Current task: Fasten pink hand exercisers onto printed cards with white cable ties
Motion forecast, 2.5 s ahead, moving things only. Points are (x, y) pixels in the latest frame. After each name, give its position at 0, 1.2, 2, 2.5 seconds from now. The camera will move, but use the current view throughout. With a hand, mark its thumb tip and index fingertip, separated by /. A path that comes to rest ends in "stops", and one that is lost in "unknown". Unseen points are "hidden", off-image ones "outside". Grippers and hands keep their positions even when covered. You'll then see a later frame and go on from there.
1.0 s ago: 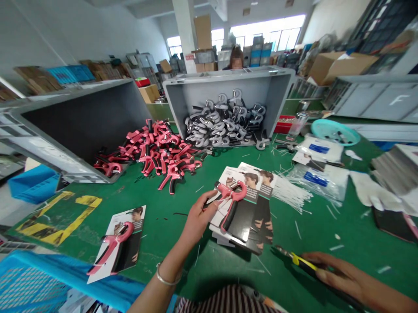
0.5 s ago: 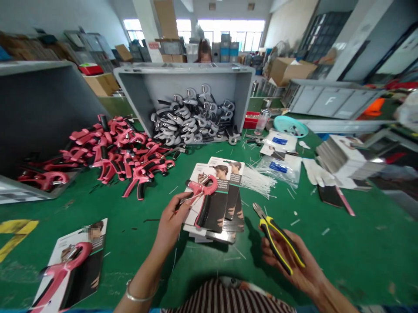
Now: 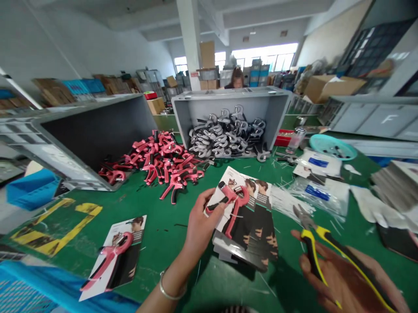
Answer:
pink hand exerciser tied to a printed card: (230, 207) (229, 213) (202, 185) (192, 183)
yellow and black cutting pliers: (321, 246) (258, 206) (247, 252) (227, 239)
left hand: (224, 203)/(217, 190) (224, 207)/(226, 203) (197, 205)/(194, 192) (193, 217)/(180, 198)
right hand: (342, 248)/(304, 239) (268, 212)/(255, 193) (244, 259)/(235, 233) (222, 255)/(221, 226)

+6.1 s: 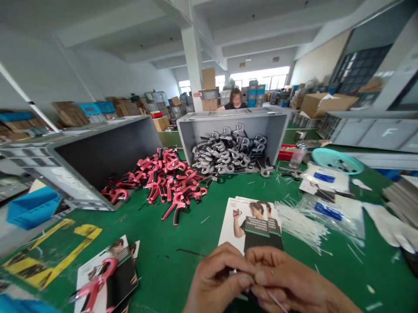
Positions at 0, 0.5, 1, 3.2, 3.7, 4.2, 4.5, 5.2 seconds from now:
printed backing card: (247, 233) (247, 233) (242, 237) (227, 240) (228, 242) (228, 238) (228, 238) (245, 233)
white cable tie: (268, 291) (253, 298) (267, 235) (220, 225) (221, 224) (220, 225) (229, 221) hidden
left hand: (249, 274)/(254, 261) (232, 257)/(230, 263) (221, 234)/(218, 235) unknown
right hand: (257, 276)/(253, 275) (249, 289)/(247, 293) (269, 228)/(268, 232) (223, 225)/(223, 227) (228, 223)/(223, 227) (223, 230)/(221, 230) (233, 219)/(230, 222) (291, 221)/(290, 223)

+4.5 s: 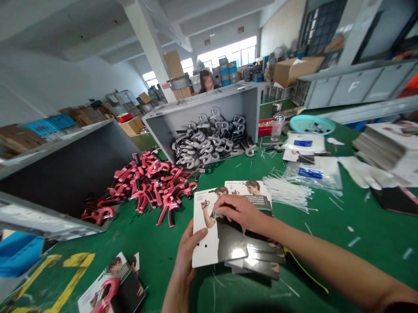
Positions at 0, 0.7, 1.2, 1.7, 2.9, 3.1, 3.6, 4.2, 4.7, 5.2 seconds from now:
printed backing card: (219, 228) (237, 217) (225, 220) (218, 241) (229, 235) (226, 237) (228, 241) (228, 240) (226, 241) (231, 232)
white cable tie: hidden (281, 189) (289, 165) (182, 217) (196, 216) (191, 261) hidden hidden (189, 221) (223, 254)
left hand: (208, 228)/(205, 214) (212, 225)/(212, 219) (199, 225)/(202, 220) (200, 223)/(204, 218) (211, 230)/(209, 225) (208, 248)/(212, 250) (215, 232)/(213, 220) (218, 234)/(214, 222) (195, 224)/(200, 219) (220, 246)/(215, 235)
right hand: (220, 209)/(218, 212) (279, 193)/(279, 194) (286, 165)/(288, 167) (214, 203)/(210, 201) (209, 212)/(209, 214) (209, 214)/(209, 216) (208, 216)/(207, 217) (210, 215)/(210, 215) (208, 228)/(211, 227) (259, 203)/(250, 204)

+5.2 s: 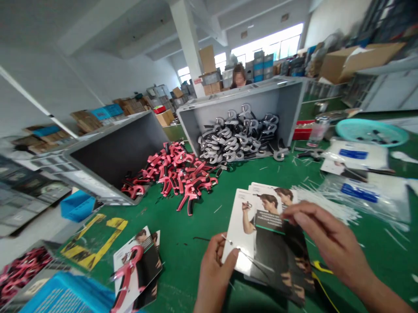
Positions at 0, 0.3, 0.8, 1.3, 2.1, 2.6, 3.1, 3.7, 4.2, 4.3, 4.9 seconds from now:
printed backing card: (258, 239) (260, 241) (275, 252) stops
pink hand exerciser: (189, 196) (189, 196) (186, 196) (194, 222) (259, 211) (265, 225) (265, 218) (268, 236) stops
white cable tie: hidden (264, 237) (264, 237) (264, 237) hidden hidden hidden hidden (263, 218) (265, 217) (268, 219)
white cable tie: (255, 263) (271, 273) (271, 273) (271, 273) (271, 273) (271, 273) (271, 273) (271, 273) hidden hidden hidden
left hand: (238, 249)/(233, 235) (211, 230)/(213, 225) (190, 205)/(189, 200) (192, 228)/(193, 226) (240, 204)/(240, 198) (245, 227)/(246, 217) (245, 215)/(245, 210) (241, 214)/(249, 211) (259, 212)/(261, 202) (263, 216)/(267, 210) (266, 220)/(267, 219)
right hand: (291, 215)/(280, 213) (268, 233)/(263, 236) (272, 227)/(265, 228) (283, 218)/(274, 218) (275, 225)/(283, 231) (290, 268)/(291, 274) (278, 219)/(269, 205) (283, 246)/(273, 230) (269, 227)/(267, 231) (272, 229)/(267, 232) (271, 224)/(269, 228)

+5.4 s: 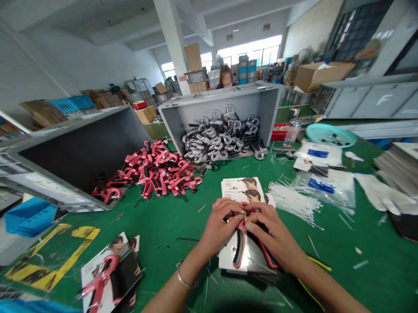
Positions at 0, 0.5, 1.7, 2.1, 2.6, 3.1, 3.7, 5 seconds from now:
printed backing card: (245, 241) (245, 241) (245, 241) (245, 241) (241, 248) (237, 245) (233, 234) (230, 231)
pink hand exerciser: (246, 230) (247, 231) (252, 226) (240, 226) (239, 229) (239, 222) (237, 219) (236, 218)
white cable tie: hidden hidden hidden hidden (246, 281) (231, 265) (233, 246) (234, 249)
left hand: (245, 216)/(246, 216) (244, 218)/(247, 218) (250, 231)/(255, 233) (252, 254)/(258, 258) (239, 270)/(230, 254) (225, 254)/(231, 253) (228, 241)/(231, 240) (237, 244)/(242, 245)
right hand: (248, 222)/(245, 228) (248, 226)/(246, 230) (249, 218)/(247, 219) (243, 221)/(244, 224) (255, 268)/(251, 266) (246, 250)/(242, 254) (246, 236)/(244, 236) (242, 243)/(244, 248)

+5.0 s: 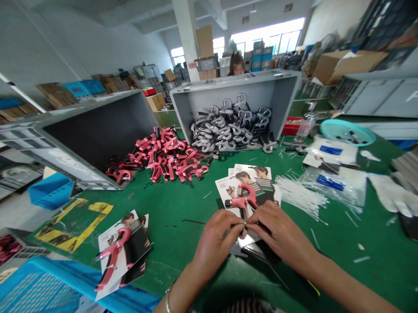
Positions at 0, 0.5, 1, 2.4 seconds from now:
yellow and black cutting pliers: (312, 283) (312, 283) (312, 283) (270, 211)
left hand: (243, 226)/(247, 228) (244, 230)/(251, 232) (232, 229)/(232, 225) (237, 205)/(233, 194)
right hand: (248, 225)/(249, 230) (247, 227)/(248, 229) (275, 217)/(272, 219) (279, 217)/(266, 190)

